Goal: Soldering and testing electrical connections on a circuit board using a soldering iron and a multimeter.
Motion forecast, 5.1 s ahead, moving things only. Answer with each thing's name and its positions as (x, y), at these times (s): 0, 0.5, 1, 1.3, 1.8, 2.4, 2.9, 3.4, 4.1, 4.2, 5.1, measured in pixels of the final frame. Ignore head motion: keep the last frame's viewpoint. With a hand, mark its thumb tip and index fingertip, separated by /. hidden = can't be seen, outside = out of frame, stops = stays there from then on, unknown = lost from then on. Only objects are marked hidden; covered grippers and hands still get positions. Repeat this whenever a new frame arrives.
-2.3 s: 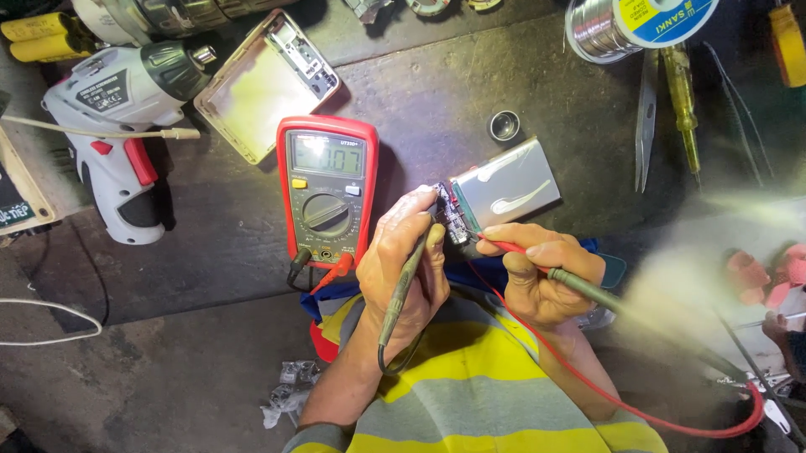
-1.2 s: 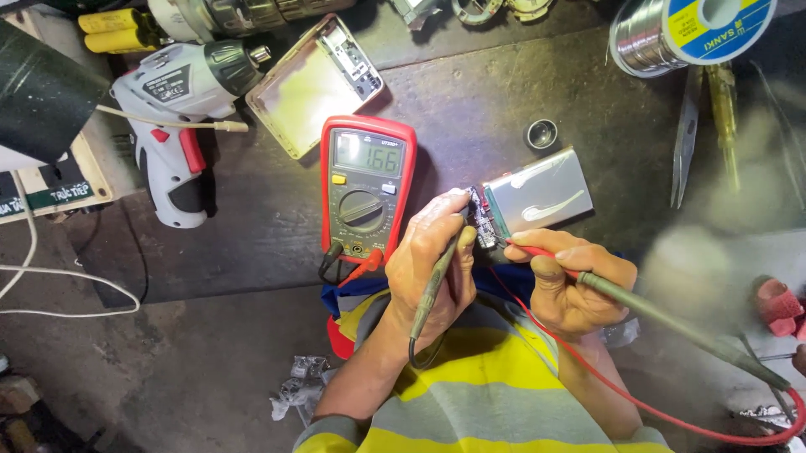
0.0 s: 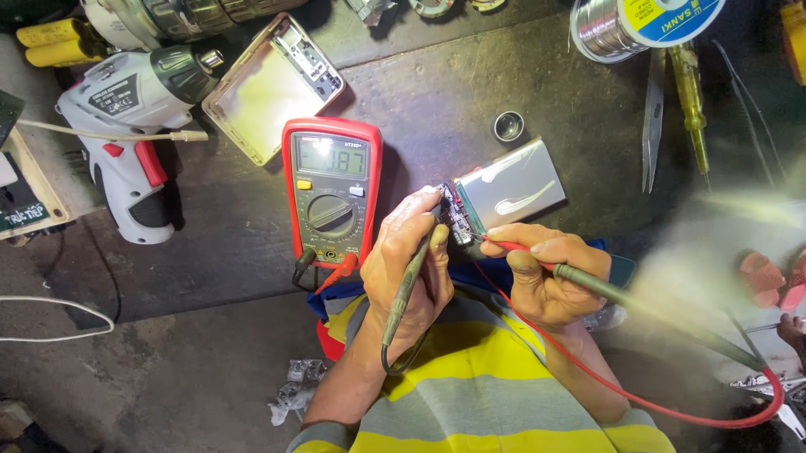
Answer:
red multimeter probe with long grey-green handle: (594, 286) (594, 285) (595, 283) (594, 283) (594, 283) (595, 281) (596, 279) (596, 282) (617, 282) (616, 283) (603, 289)
right hand: (508, 248)/(532, 251) (509, 248)/(529, 251) (510, 245)/(529, 249) (505, 245)/(528, 249) (507, 245)/(528, 248) (505, 243)/(527, 246) (507, 242)/(534, 246) (505, 244)/(528, 249) (534, 253)/(547, 253) (529, 256)/(542, 256) (517, 257)/(536, 260)

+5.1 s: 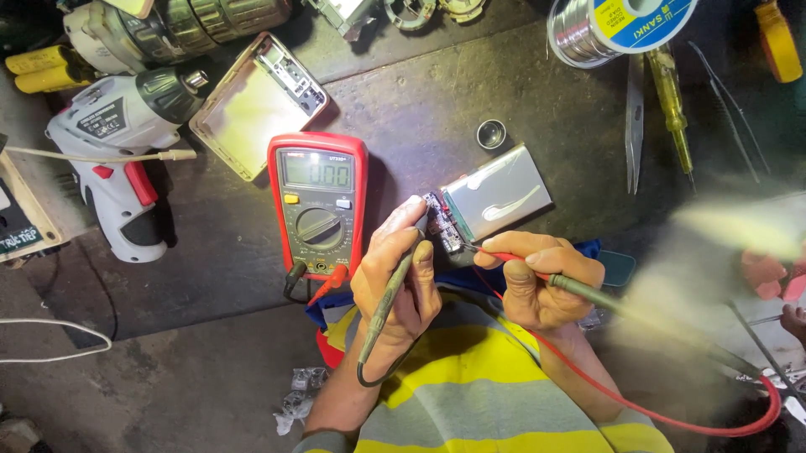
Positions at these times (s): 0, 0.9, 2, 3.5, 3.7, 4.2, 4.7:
red multimeter probe with long grey-green handle: (589, 293) (586, 300) stops

